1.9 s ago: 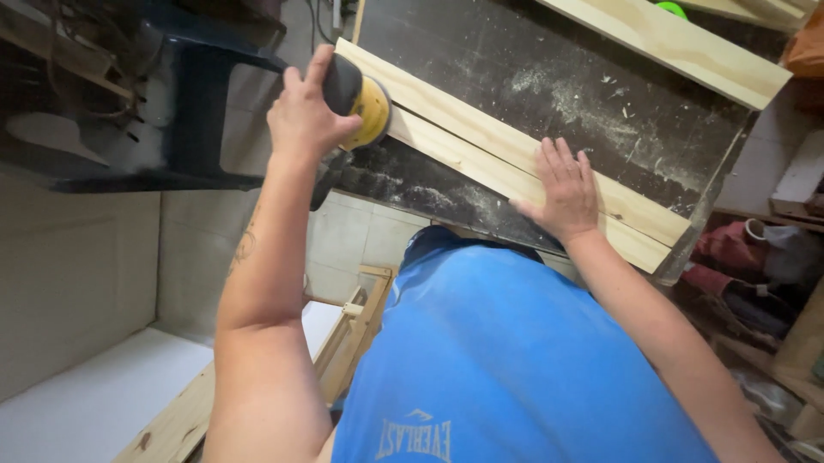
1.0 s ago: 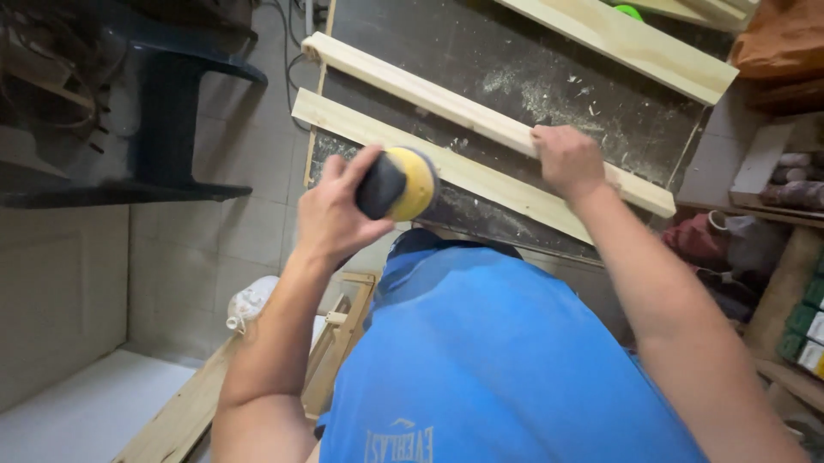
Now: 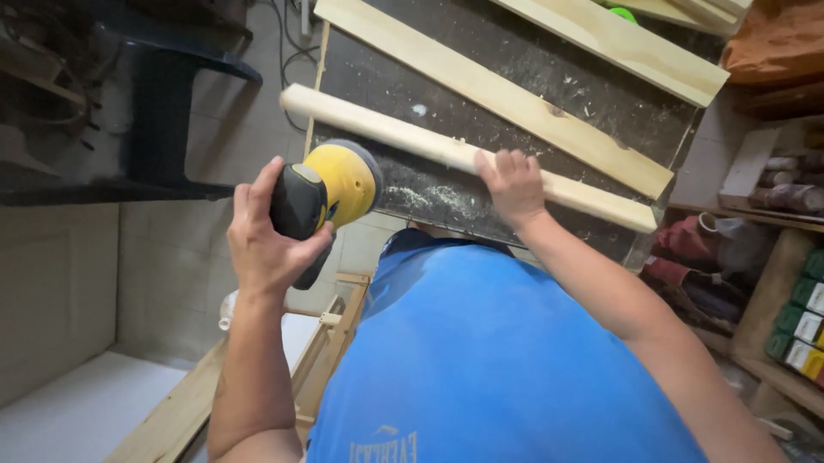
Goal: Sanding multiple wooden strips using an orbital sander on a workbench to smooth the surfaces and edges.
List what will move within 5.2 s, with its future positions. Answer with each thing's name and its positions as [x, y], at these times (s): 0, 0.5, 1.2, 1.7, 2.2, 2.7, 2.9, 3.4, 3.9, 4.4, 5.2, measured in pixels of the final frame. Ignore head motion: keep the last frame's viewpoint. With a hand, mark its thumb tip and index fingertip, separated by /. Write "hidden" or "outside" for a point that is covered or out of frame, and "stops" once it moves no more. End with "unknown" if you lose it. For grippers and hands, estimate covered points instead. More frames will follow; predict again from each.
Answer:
yellow and black orbital sander: [324, 193] [303, 204] [333, 195] [422, 167] [405, 143] [299, 103] [347, 102] [441, 162] [304, 112] [403, 101] [327, 120]
pale wooden strip: [461, 156] [450, 174] [462, 187] [461, 186] [462, 182] [463, 177] [472, 184] [473, 186] [464, 177] stops
pale wooden strip: [496, 96] [487, 115] [478, 159] [474, 156] [477, 155] stops
left hand: [329, 227]/[274, 161] [311, 235]/[252, 173] [338, 227]/[296, 160] [431, 197]/[419, 126] [420, 169]/[406, 101] [306, 102]/[264, 48] [354, 112]/[326, 48] [455, 192]/[460, 125] [307, 118]/[270, 59] [412, 112]/[394, 47] [331, 143]/[308, 75]
right hand: [486, 172]/[486, 169] [489, 139]/[482, 102] [476, 212]/[489, 145] [492, 209]/[517, 151] [498, 210]/[532, 152] stops

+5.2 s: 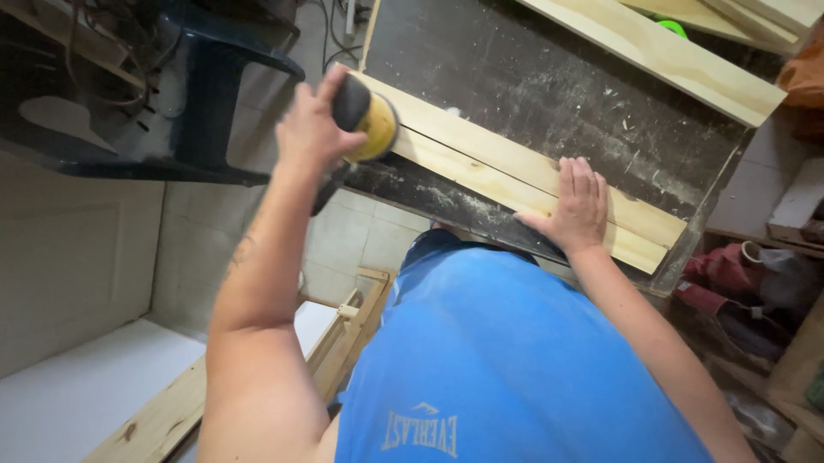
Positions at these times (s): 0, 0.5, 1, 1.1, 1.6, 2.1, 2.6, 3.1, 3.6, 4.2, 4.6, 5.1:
yellow and black orbital sander: [360, 116] [393, 90] [507, 175] [486, 174] [477, 142] [556, 193] [639, 219] [697, 240] [603, 221] [613, 216] [579, 182] [580, 180]
pale wooden strip: [509, 157] [514, 160] [506, 159] [507, 159] [504, 158] [491, 150] [512, 149] [510, 155] [505, 153] [494, 158] [496, 154] [517, 144]
left hand: [362, 137]/[347, 71] [395, 105]/[380, 36] [493, 209]/[535, 143] [474, 209]/[510, 143] [463, 174]/[485, 100] [539, 227]/[583, 166] [614, 246]/[672, 193] [662, 268]/[739, 217] [572, 252]/[627, 192] [590, 251]/[654, 193] [596, 207]/[604, 145] [574, 201]/[615, 150]
right hand: [517, 218]/[564, 161] [518, 217]/[565, 161] [515, 215]/[566, 163] [516, 215]/[565, 163] [518, 216]/[565, 162] [617, 270]/[677, 209] [629, 268]/[696, 215] [623, 268]/[682, 212] [622, 266]/[685, 212] [626, 264]/[671, 213] [631, 263]/[673, 213] [511, 268]/[502, 254]

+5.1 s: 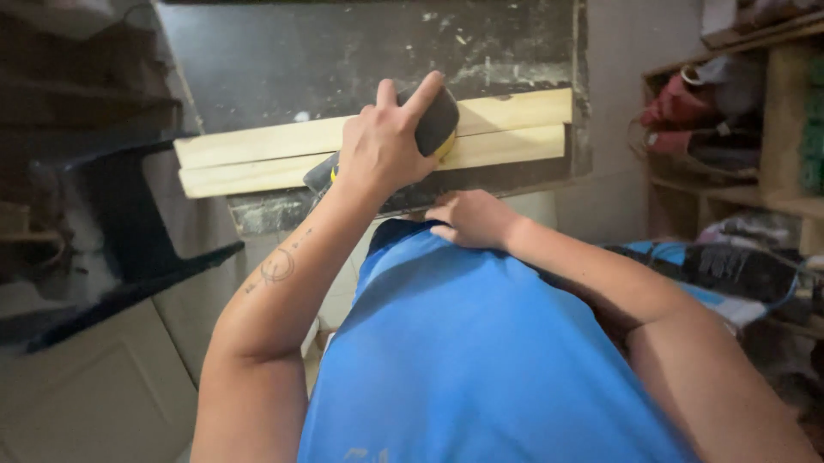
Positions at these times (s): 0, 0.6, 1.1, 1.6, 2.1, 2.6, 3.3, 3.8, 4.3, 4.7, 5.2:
yellow and black orbital sander: [425, 123] [550, 106] [571, 124] [408, 136] [357, 146] [269, 149] [164, 170] [261, 174] [98, 183] [180, 164] [304, 171]
pale wooden strip: [376, 162] [376, 162] [376, 162] [362, 157] [348, 146] [352, 165] [358, 161] [360, 152] [334, 149] [351, 149] [347, 143]
left hand: [434, 146]/[436, 77] [543, 136]/[578, 60] [560, 154]/[609, 82] [409, 179]/[403, 94] [370, 189]/[335, 102] [283, 156]/[254, 85] [177, 182]/[106, 127] [294, 210]/[244, 141] [113, 196]/[18, 170] [193, 177]/[130, 118] [326, 210]/[299, 126]
right hand: [436, 230]/[423, 220] [474, 212]/[480, 167] [485, 213]/[484, 192] [507, 173]/[505, 128] [489, 154]/[489, 145] [493, 152]/[485, 161] [495, 151]/[485, 146] [475, 152]/[479, 136] [468, 160]/[482, 148] [493, 150]/[481, 146] [482, 159]/[476, 141]

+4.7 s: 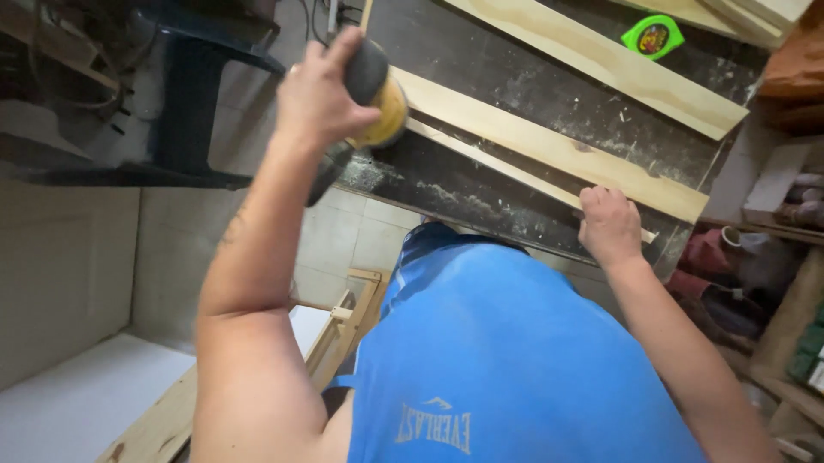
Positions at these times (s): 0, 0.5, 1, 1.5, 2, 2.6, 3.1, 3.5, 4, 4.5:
yellow and black orbital sander: [371, 95] [482, 158] [459, 172] [491, 169] [393, 122] [363, 117] [424, 150] [296, 93] [423, 128] [435, 153]
pale wooden strip: [479, 156] [477, 150] [457, 156] [461, 160] [462, 163] [470, 163] [471, 162] [470, 159] [471, 164] [474, 166]
left hand: [373, 111]/[360, 35] [473, 199]/[511, 120] [453, 210]/[479, 135] [480, 209]/[512, 130] [401, 143]/[390, 65] [372, 143]/[340, 68] [423, 199]/[429, 134] [295, 109]/[251, 42] [442, 146]/[424, 80] [434, 190]/[440, 113]
right hand: [596, 218]/[590, 210] [581, 221]/[585, 204] [565, 242]/[571, 201] [582, 219]/[581, 209] [595, 221]/[591, 218] [580, 212]/[596, 208] [578, 210]/[595, 209] [576, 211]/[594, 215] [584, 217]/[588, 218] [578, 214]/[586, 222]

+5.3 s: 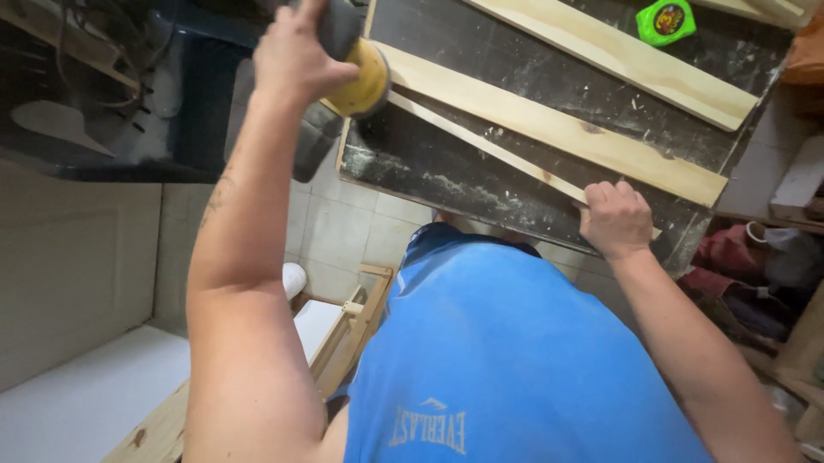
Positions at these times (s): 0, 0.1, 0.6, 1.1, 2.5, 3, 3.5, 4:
yellow and black orbital sander: [349, 62] [381, 71] [492, 150] [334, 66] [208, 228] [333, 152] [402, 114] [500, 145]
pale wooden strip: [479, 143] [481, 146] [478, 146] [482, 136] [591, 41] [527, 170] stops
left hand: [352, 67]/[329, 2] [390, 82]/[375, 9] [481, 186]/[518, 108] [332, 91]/[301, 18] [221, 246]/[143, 235] [343, 183]/[282, 123] [399, 148]/[367, 74] [495, 205]/[524, 128]
right hand: [596, 206]/[597, 204] [597, 207]/[596, 206] [592, 204]/[594, 207] [578, 197]/[600, 207] [616, 21]/[618, 32] [539, 195]/[550, 179] [574, 203]/[589, 197] [571, 209]/[585, 198]

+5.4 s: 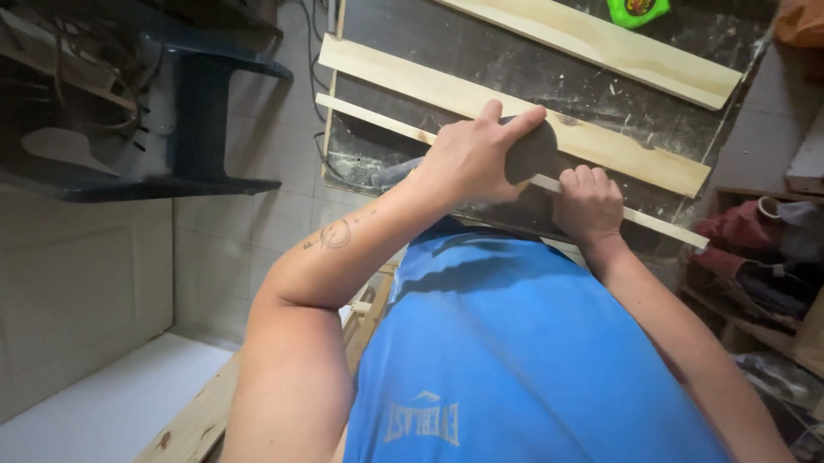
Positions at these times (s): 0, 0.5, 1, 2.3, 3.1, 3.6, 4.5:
yellow and black orbital sander: [521, 150] [346, 92] [418, 115] [414, 117] [347, 90] [365, 141] [489, 152]
pale wooden strip: [512, 168] [513, 170] [513, 168] [511, 166] [506, 160] [476, 169] [500, 169]
left hand: [525, 178]/[538, 107] [346, 111]/[329, 36] [426, 139]/[411, 63] [415, 152]/[400, 71] [351, 117]/[315, 55] [362, 165]/[335, 92] [509, 170]/[505, 99]
right hand: [571, 185]/[573, 195] [577, 199]/[573, 195] [557, 185]/[572, 189] [556, 189]/[570, 188] [535, 206]/[572, 181] [538, 205]/[539, 187] [571, 201]/[570, 203]

